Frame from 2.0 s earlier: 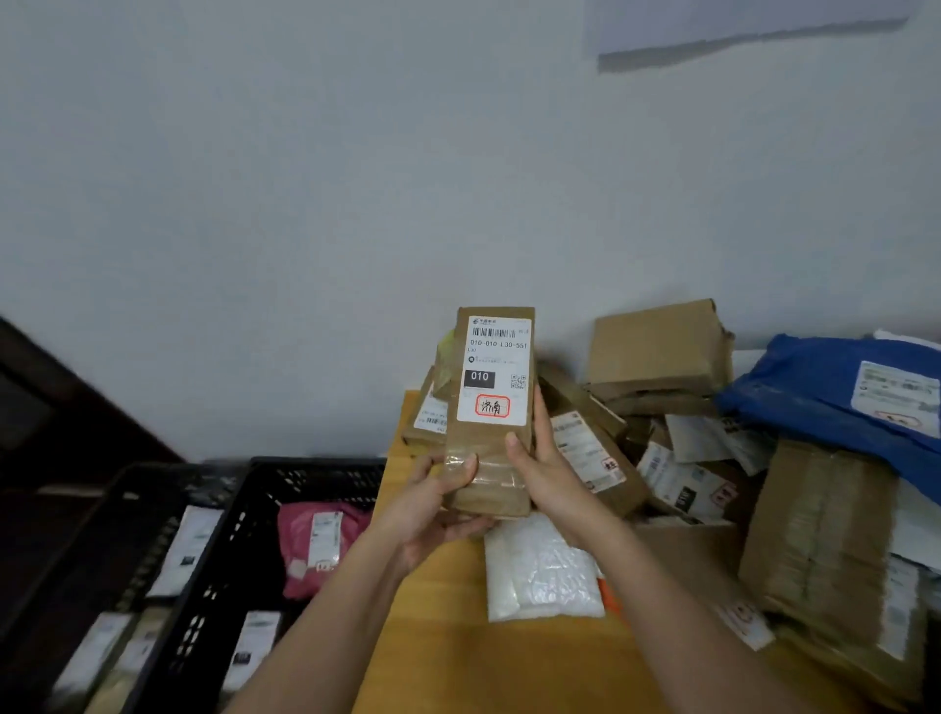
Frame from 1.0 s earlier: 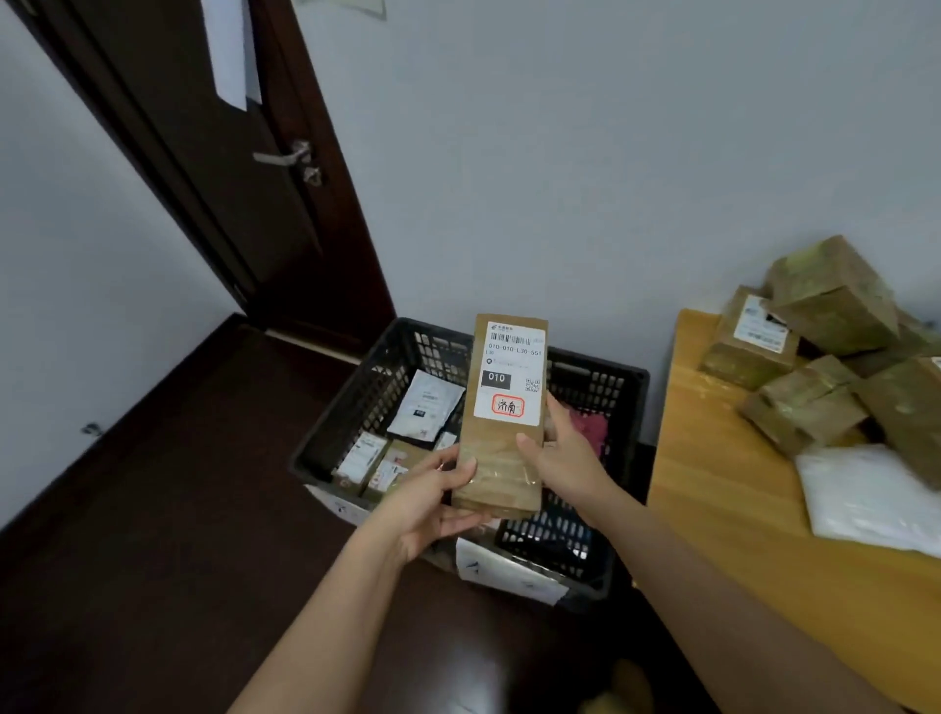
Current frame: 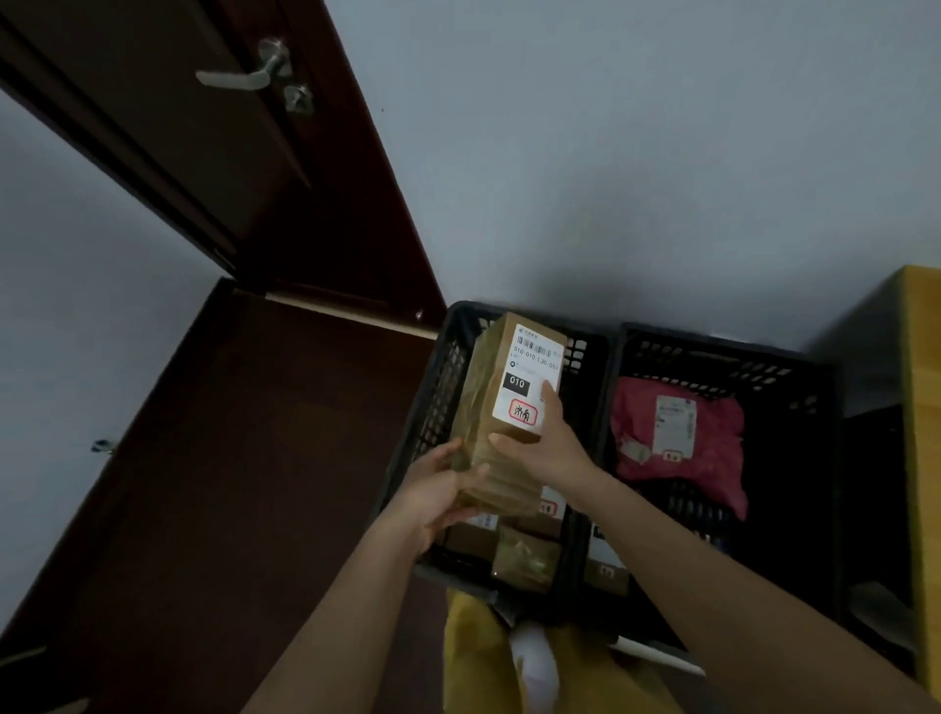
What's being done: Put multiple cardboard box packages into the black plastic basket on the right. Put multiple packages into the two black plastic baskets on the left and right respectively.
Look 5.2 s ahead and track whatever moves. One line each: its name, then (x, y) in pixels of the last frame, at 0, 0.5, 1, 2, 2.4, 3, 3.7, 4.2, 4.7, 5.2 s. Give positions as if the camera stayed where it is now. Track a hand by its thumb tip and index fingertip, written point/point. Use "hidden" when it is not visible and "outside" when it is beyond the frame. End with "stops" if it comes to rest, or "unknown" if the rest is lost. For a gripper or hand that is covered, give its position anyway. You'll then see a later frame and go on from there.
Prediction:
tall narrow cardboard box: (510, 414) (488, 427) (485, 400) (472, 393) stops
left hand: (491, 466)/(466, 439) (454, 474)/(454, 440) (450, 439)/(460, 428) (452, 457)/(454, 424) (455, 439)/(460, 404) (519, 442)/(524, 381) outside outside outside outside
right hand: (486, 435)/(547, 380) (453, 437)/(524, 411) (457, 412)/(504, 380) (490, 441)/(481, 400) (490, 443)/(493, 386) (554, 458)/(594, 400) outside unknown

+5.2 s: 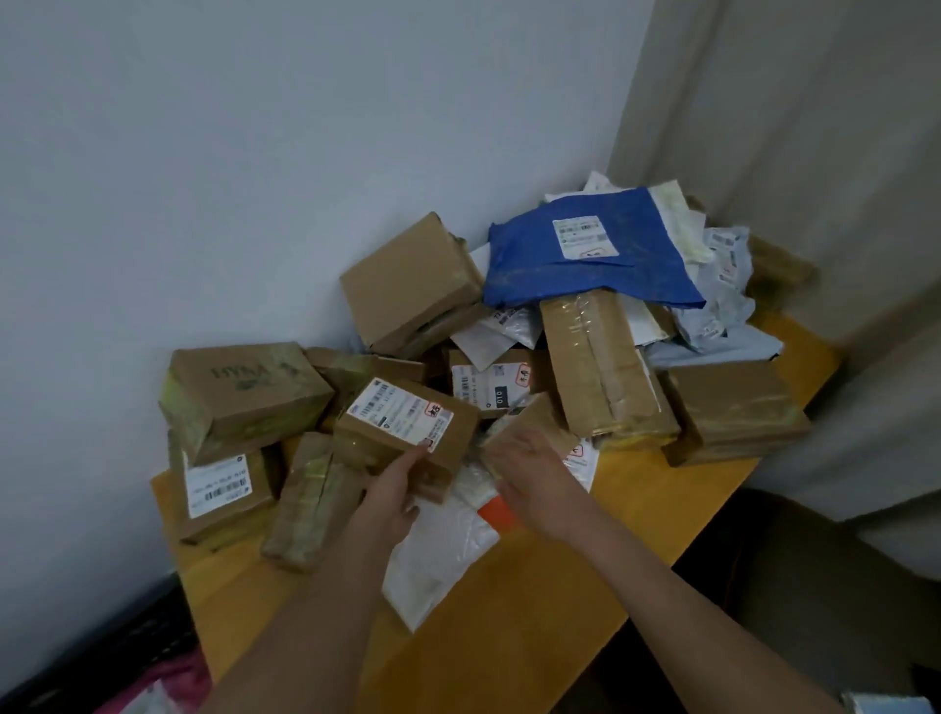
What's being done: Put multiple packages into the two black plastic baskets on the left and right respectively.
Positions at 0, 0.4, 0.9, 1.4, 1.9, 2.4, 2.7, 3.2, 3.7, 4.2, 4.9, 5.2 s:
flat brown box with large label: (407, 433) (400, 427) (271, 519) outside outside outside outside outside outside outside stops
left hand: (435, 446)/(415, 457) (401, 455)/(397, 454) (250, 591)/(240, 571) outside outside outside outside outside outside outside outside outside
right hand: (496, 481)/(483, 473) (463, 405)/(472, 369) (312, 521)/(307, 456) outside/(70, 648) outside outside outside outside outside outside outside outside/(144, 694)

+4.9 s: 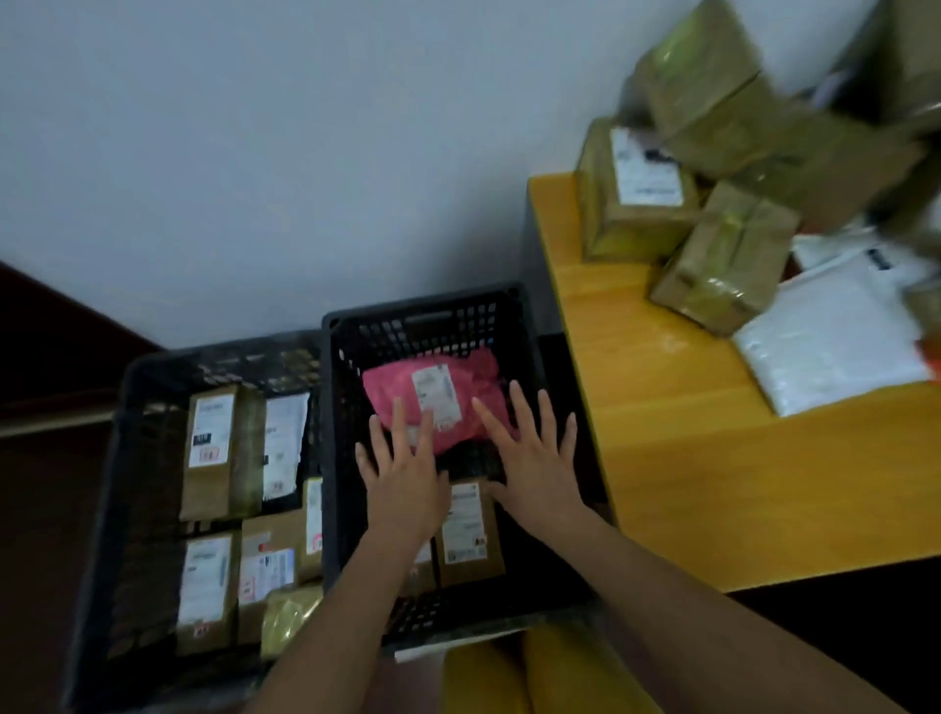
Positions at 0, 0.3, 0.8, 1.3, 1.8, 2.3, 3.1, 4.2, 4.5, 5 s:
tape-wrapped cardboard box: (725, 258) (725, 258) (725, 258) (734, 253) (833, 235) (917, 134) (905, 173) (413, 611) outside (37, 688)
left hand: (446, 462)/(420, 399) (542, 392)/(527, 312) (715, 328)/(723, 247) (773, 317)/(710, 238) (873, 209)/(802, 216) (890, 115)/(882, 173) (885, 177)/(826, 187) (248, 653)/(293, 642) outside outside
right hand: (486, 475)/(482, 392) (595, 420)/(630, 309) (807, 330)/(851, 232) (832, 320)/(832, 248) (913, 234)/(901, 220) outside outside (485, 524)/(473, 496) outside/(275, 670) (48, 690)/(120, 612)

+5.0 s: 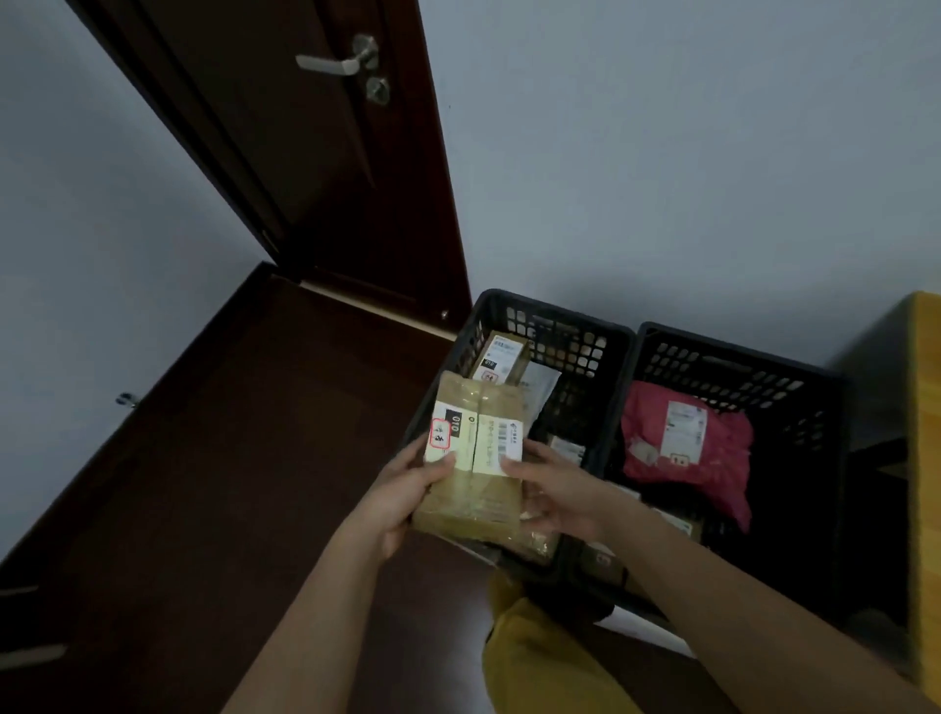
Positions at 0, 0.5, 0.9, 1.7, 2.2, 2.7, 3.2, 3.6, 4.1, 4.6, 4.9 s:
tape-wrapped cardboard box: (473, 458) (536, 375) (488, 433) (483, 477) (482, 486) (480, 484) (485, 481) stops
left hand: (458, 458)/(448, 432) (430, 385)/(430, 384) (450, 411)/(452, 411) (472, 480)/(470, 474) (464, 487)/(468, 483) (462, 488)/(464, 481) (465, 483)/(467, 461) (482, 453)/(492, 397) (607, 432)/(639, 356) outside outside
right hand: (493, 463)/(508, 444) (541, 388)/(580, 376) (500, 446)/(535, 430) (493, 478)/(521, 437) (497, 464)/(514, 446) (486, 494)/(507, 447) (502, 488)/(518, 435) (507, 471)/(532, 414) (630, 464)/(694, 403) outside outside

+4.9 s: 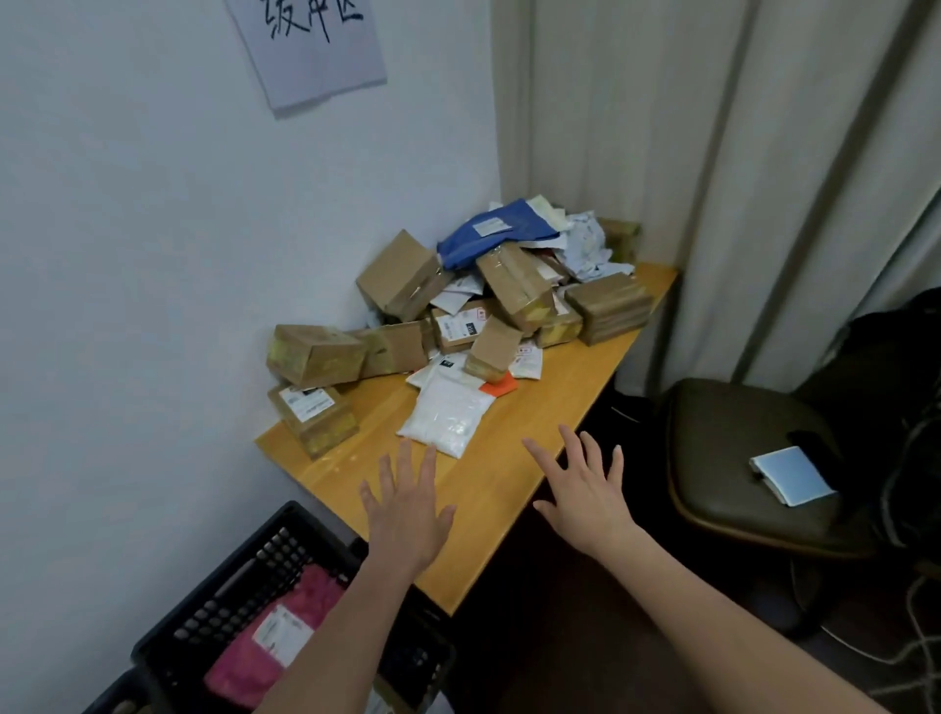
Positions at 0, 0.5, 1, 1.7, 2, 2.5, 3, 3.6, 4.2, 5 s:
white padded mailer: (447, 415) (447, 415) (447, 415) (429, 386) (385, 377) (379, 378) (391, 428) (293, 699) outside outside
left hand: (456, 497)/(429, 439) (455, 431)/(435, 392) (467, 428)/(442, 398) (421, 414)/(418, 406) (377, 400)/(380, 392) (376, 405)/(382, 395) (398, 437)/(384, 446) outside outside outside
right hand: (535, 493)/(530, 425) (532, 425)/(520, 376) (501, 410)/(486, 383) (472, 406)/(466, 406) (423, 370)/(424, 382) (409, 366)/(401, 366) (411, 406)/(411, 411) (332, 635)/(304, 605) outside outside

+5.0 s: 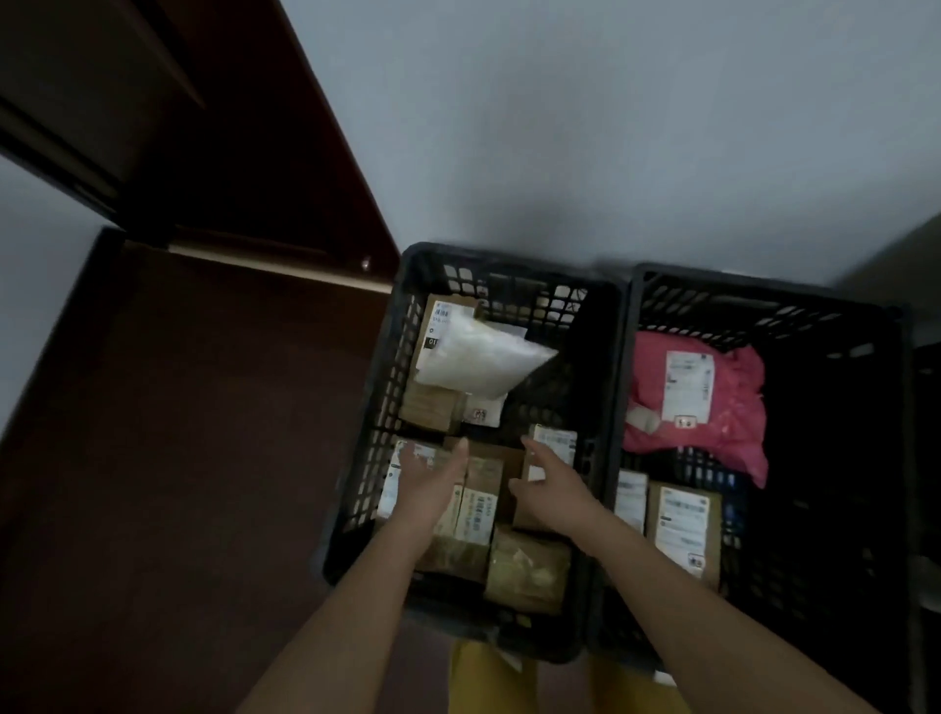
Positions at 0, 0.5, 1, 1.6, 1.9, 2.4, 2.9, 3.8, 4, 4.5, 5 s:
white padded mailer: (482, 356) (491, 364) (534, 361) (524, 361) (518, 365) (524, 365) (524, 365) hidden hidden hidden hidden
left hand: (473, 432)/(422, 434) (473, 380)/(450, 366) (501, 379)/(504, 381) (484, 410)/(499, 395) (493, 429)/(496, 390) (520, 429)/(518, 364) (846, 561)/(880, 461) outside outside outside outside
right hand: (504, 477)/(522, 431) (504, 390)/(539, 361) (536, 362)/(554, 360) (538, 421)/(558, 402) (535, 423)/(561, 392) (557, 453)/(567, 384) (929, 622)/outside unknown

